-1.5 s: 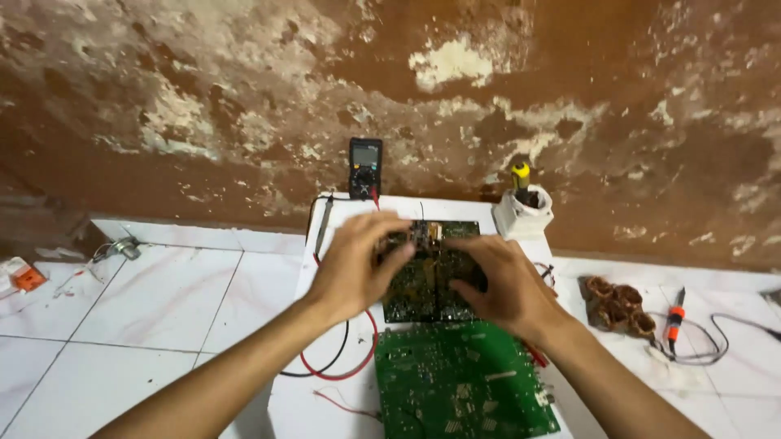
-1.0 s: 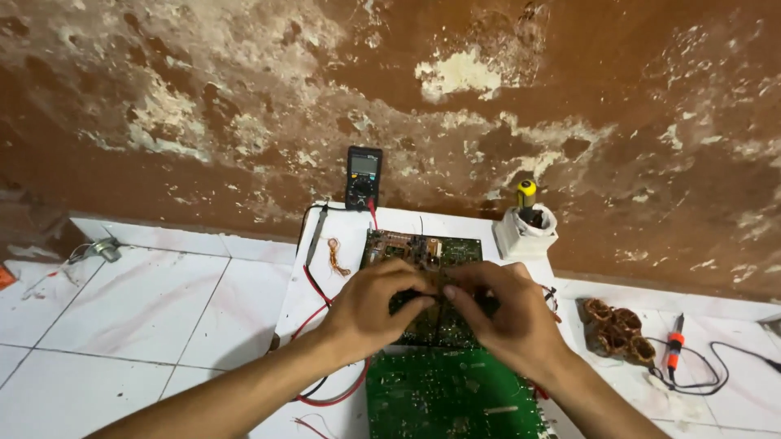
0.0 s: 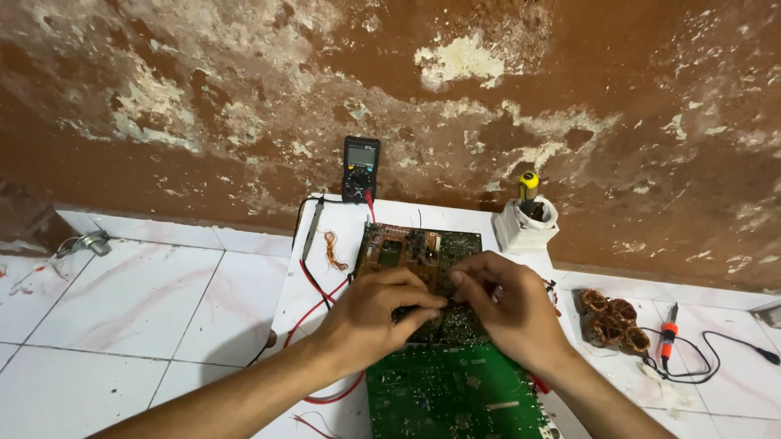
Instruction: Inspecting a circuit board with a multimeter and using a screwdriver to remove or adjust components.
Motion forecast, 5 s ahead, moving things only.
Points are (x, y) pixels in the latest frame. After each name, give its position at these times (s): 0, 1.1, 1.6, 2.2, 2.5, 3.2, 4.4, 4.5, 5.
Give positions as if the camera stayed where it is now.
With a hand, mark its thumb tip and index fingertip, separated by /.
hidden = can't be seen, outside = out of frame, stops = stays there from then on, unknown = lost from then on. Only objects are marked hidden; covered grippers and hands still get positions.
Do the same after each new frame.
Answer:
left hand: (432, 318)/(439, 310) (434, 321)/(435, 308) (430, 321)/(432, 296) (435, 326)/(438, 310) (435, 327)/(435, 312) (432, 325)/(441, 299) (427, 319)/(440, 292) (427, 317)/(439, 292) (433, 319)/(440, 302)
right hand: (455, 286)/(450, 280) (461, 303)/(443, 292) (463, 308)/(443, 292) (455, 307)/(447, 298) (455, 305)/(447, 299) (466, 316)/(450, 320) (443, 318)/(445, 308) (446, 317)/(447, 309) (462, 299)/(460, 294)

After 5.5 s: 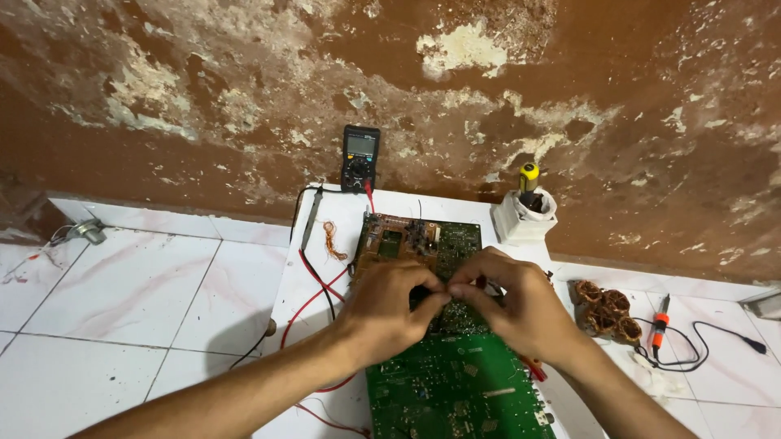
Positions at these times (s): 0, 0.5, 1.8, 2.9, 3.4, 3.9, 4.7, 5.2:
left hand: (440, 303)/(437, 302) (439, 313)/(435, 282) (441, 309)/(442, 300) (438, 312)/(438, 301) (441, 311)/(434, 301) (439, 311)/(434, 293) stops
right hand: (458, 297)/(455, 294) (458, 283)/(454, 282) (456, 280)/(450, 280) (458, 292)/(445, 286) (453, 292)/(445, 284) (457, 295)/(448, 288) (456, 296)/(447, 286) (467, 288)/(453, 297)

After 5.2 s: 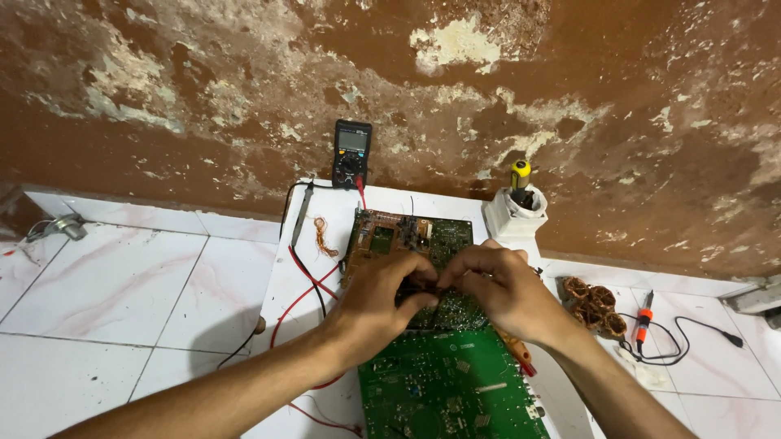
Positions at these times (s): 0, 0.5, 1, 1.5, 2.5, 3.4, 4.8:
right hand: (460, 281)/(446, 290) (447, 311)/(449, 293) (449, 296)/(445, 296) (454, 293)/(452, 284) (450, 280)/(442, 277) (459, 294)/(450, 279) (453, 295)/(446, 283)

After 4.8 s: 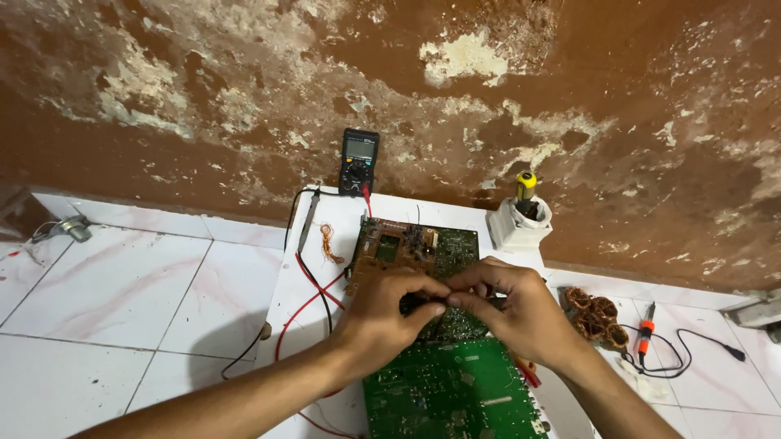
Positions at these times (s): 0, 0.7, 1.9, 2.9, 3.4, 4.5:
left hand: (439, 313)/(446, 299) (434, 318)/(436, 299) (435, 313)/(445, 298) (435, 314)/(444, 301) (435, 308)/(443, 303) (429, 309)/(429, 304)
right hand: (458, 305)/(451, 293) (455, 299)/(449, 301) (459, 300)/(456, 313) (459, 307)/(454, 315) (461, 317)/(454, 310) (455, 310)/(453, 304)

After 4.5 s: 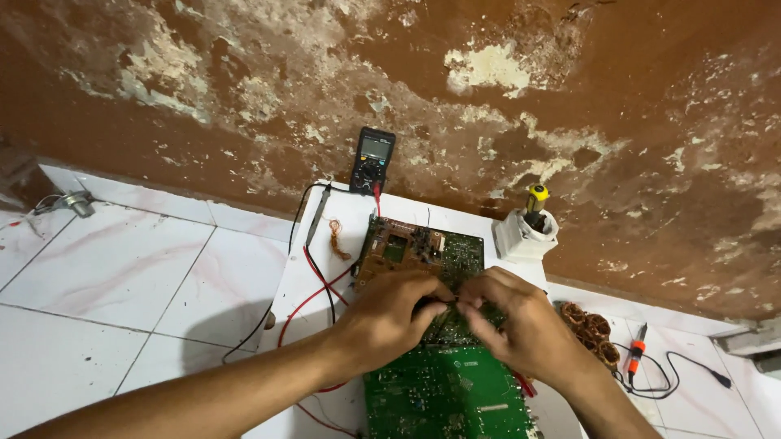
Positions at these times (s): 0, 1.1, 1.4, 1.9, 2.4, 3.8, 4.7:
left hand: (441, 307)/(440, 303) (459, 315)/(452, 312) (455, 315)/(445, 308) (447, 314)/(449, 306) stops
right hand: (465, 311)/(464, 305) (477, 305)/(468, 303) (478, 301)/(469, 295) (468, 313)/(463, 295) stops

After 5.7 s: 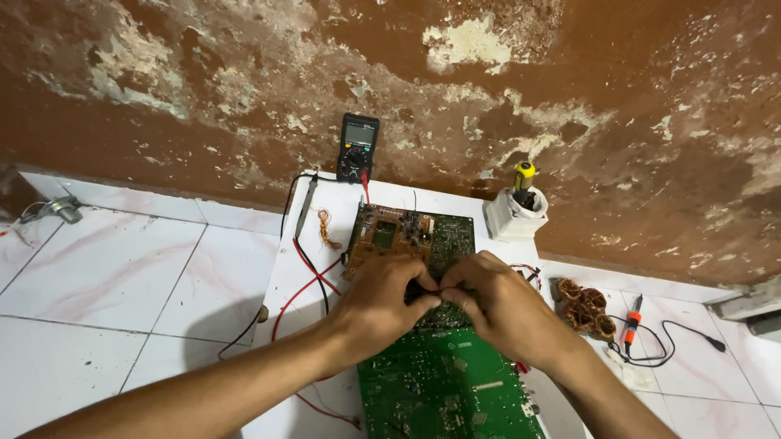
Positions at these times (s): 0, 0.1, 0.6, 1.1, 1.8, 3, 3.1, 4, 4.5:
dark green circuit board with yellowish traces: (421, 296) (421, 296) (421, 296) (421, 296) (421, 296) (423, 254) (425, 247) (414, 223) (409, 237)
left hand: (432, 304)/(425, 296) (432, 304)/(428, 296) (435, 297)/(437, 283) (439, 298)/(445, 287) (434, 289)/(442, 288) (399, 251)/(375, 200) (400, 244)/(376, 196) (387, 218)/(377, 196) (383, 216)/(377, 197)
right hand: (454, 299)/(449, 291) (452, 297)/(450, 295) (468, 285)/(458, 277) (485, 296)/(473, 284) (480, 295)/(472, 289) (478, 265)/(482, 241) (484, 256)/(480, 238) (498, 216)/(479, 198) (478, 235)/(481, 219)

